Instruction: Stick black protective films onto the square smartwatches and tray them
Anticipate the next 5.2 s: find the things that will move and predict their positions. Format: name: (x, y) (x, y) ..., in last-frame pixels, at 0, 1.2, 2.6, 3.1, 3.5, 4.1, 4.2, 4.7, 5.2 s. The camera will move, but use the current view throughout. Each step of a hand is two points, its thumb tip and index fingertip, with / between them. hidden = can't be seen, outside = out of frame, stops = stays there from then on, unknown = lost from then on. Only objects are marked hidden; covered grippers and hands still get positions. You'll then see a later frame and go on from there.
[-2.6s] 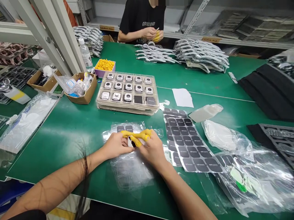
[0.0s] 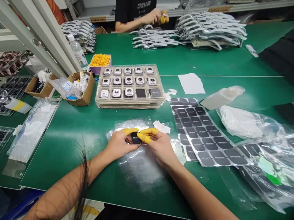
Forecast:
square smartwatch: (136, 138) (135, 138) (135, 138) (135, 136) (145, 112) (141, 92) stops
square smartwatch: (129, 93) (129, 93) (129, 93) (129, 93) (129, 93) (129, 93) (134, 89) (134, 146) (131, 137)
black protective film: (136, 137) (136, 137) (136, 137) (135, 135) (145, 111) (141, 92) stops
left hand: (139, 146)/(139, 133) (137, 144)/(138, 131) (138, 144)/(138, 131) (140, 145)/(137, 132) (142, 147)/(140, 134) (129, 89)/(124, 90) (134, 92)/(132, 94) (144, 159)/(142, 137) (138, 147)/(134, 133)
right hand: (138, 136)/(139, 133) (137, 135)/(140, 134) (137, 135)/(140, 134) (140, 141)/(138, 127) (142, 110)/(142, 106) (167, 118)/(163, 117) (167, 128)/(163, 123) (142, 148)/(138, 149) (147, 133)/(147, 129)

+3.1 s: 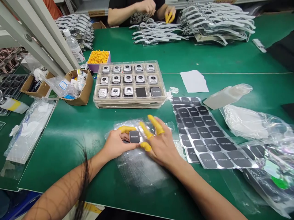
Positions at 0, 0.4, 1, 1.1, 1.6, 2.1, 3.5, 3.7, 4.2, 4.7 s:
square smartwatch: (134, 137) (145, 113) (141, 92) stops
square smartwatch: (128, 92) (128, 92) (128, 92) (134, 88) (134, 149) (130, 139) (113, 119) (113, 118) (118, 122) (117, 121)
black protective film: (134, 136) (145, 112) (141, 91) stops
black protective film: hidden hidden (124, 137) (124, 137) (124, 137) (124, 137) (124, 137) (125, 132) (120, 140) (121, 147)
left hand: (139, 146)/(136, 133) (141, 149)/(139, 135) (129, 87)/(123, 89) (134, 92)/(132, 93) (143, 163)/(142, 139) (137, 149)/(134, 134) (121, 127)/(118, 116) (120, 126)/(116, 114) (125, 130)/(122, 119) (124, 128)/(120, 116)
right hand: (139, 143)/(138, 128) (142, 111)/(142, 106) (168, 120)/(164, 118) (168, 130)/(164, 125) (142, 151)/(138, 152) (147, 134)/(147, 130) (132, 132)/(135, 122) (127, 133)/(129, 124) (132, 138)/(126, 135) (133, 145)/(125, 143)

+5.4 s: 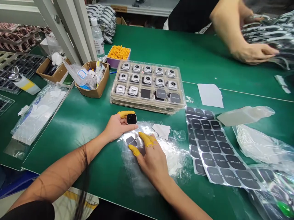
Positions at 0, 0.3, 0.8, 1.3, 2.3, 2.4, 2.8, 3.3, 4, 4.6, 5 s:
square smartwatch: (131, 119) (132, 119) (132, 119) (131, 119) (130, 118) (132, 124) (140, 134) (143, 139) stops
black protective film: (131, 142) (131, 142) (135, 142) (124, 149) (129, 147) (127, 153) (146, 174) (145, 139) stops
left hand: (138, 128)/(134, 115) (139, 128)/(135, 115) (138, 127)/(135, 115) (138, 127)/(135, 116) (134, 128)/(136, 116) (136, 129)/(139, 121) (146, 146)/(143, 134) (145, 147)/(145, 136) (145, 147)/(145, 137) (144, 146)/(142, 140) (144, 146)/(137, 145)
right hand: (133, 145)/(139, 132) (136, 140)/(139, 130) (137, 142)/(137, 132) (133, 149)/(130, 141) (141, 149)/(130, 145) (137, 151)/(128, 149) (156, 167)/(150, 168) (149, 139)/(149, 139) stops

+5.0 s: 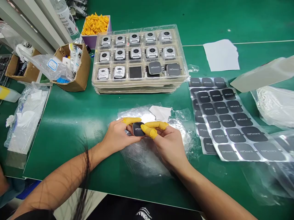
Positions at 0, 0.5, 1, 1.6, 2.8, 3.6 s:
square smartwatch: (138, 130) (138, 129) (138, 126) (136, 128) (140, 68) (140, 68)
black protective film: (139, 129) (139, 129) (138, 126) (136, 127) (140, 67) (140, 67)
small white wiping cloth: (160, 113) (160, 113) (160, 113) (160, 113) (161, 105) (199, 77)
clear plastic backing sheets: (148, 144) (148, 144) (148, 144) (148, 144) (148, 144) (154, 159)
left hand: (141, 136)/(133, 137) (141, 136)/(136, 134) (141, 137)/(140, 122) (141, 137)/(137, 121) (143, 141)/(131, 117) (144, 157)/(153, 151)
right hand: (143, 128)/(144, 127) (142, 127)/(144, 127) (145, 148)/(139, 129) (140, 139)/(136, 124) (176, 111)/(169, 108) (171, 148)/(167, 145)

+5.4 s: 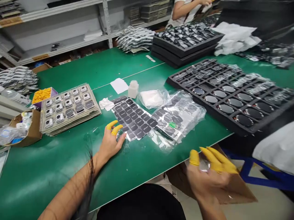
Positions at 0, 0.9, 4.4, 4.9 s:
left hand: (123, 133)/(121, 126) (98, 131)/(94, 130) (112, 133)/(117, 133) (38, 114)/(39, 114)

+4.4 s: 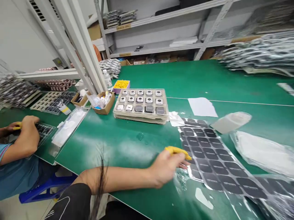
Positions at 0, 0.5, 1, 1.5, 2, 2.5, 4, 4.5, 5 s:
blue pry tool: hidden hidden hidden hidden (154, 135) (163, 146) (148, 130) (147, 132) (154, 137)
left hand: (185, 153)/(184, 156) (116, 93)/(116, 93) (121, 94)/(120, 93) (115, 87)/(113, 89) (144, 139)/(142, 143) (150, 149)/(150, 150) (139, 132)/(139, 128) (144, 136)/(142, 134) (145, 143)/(144, 142)

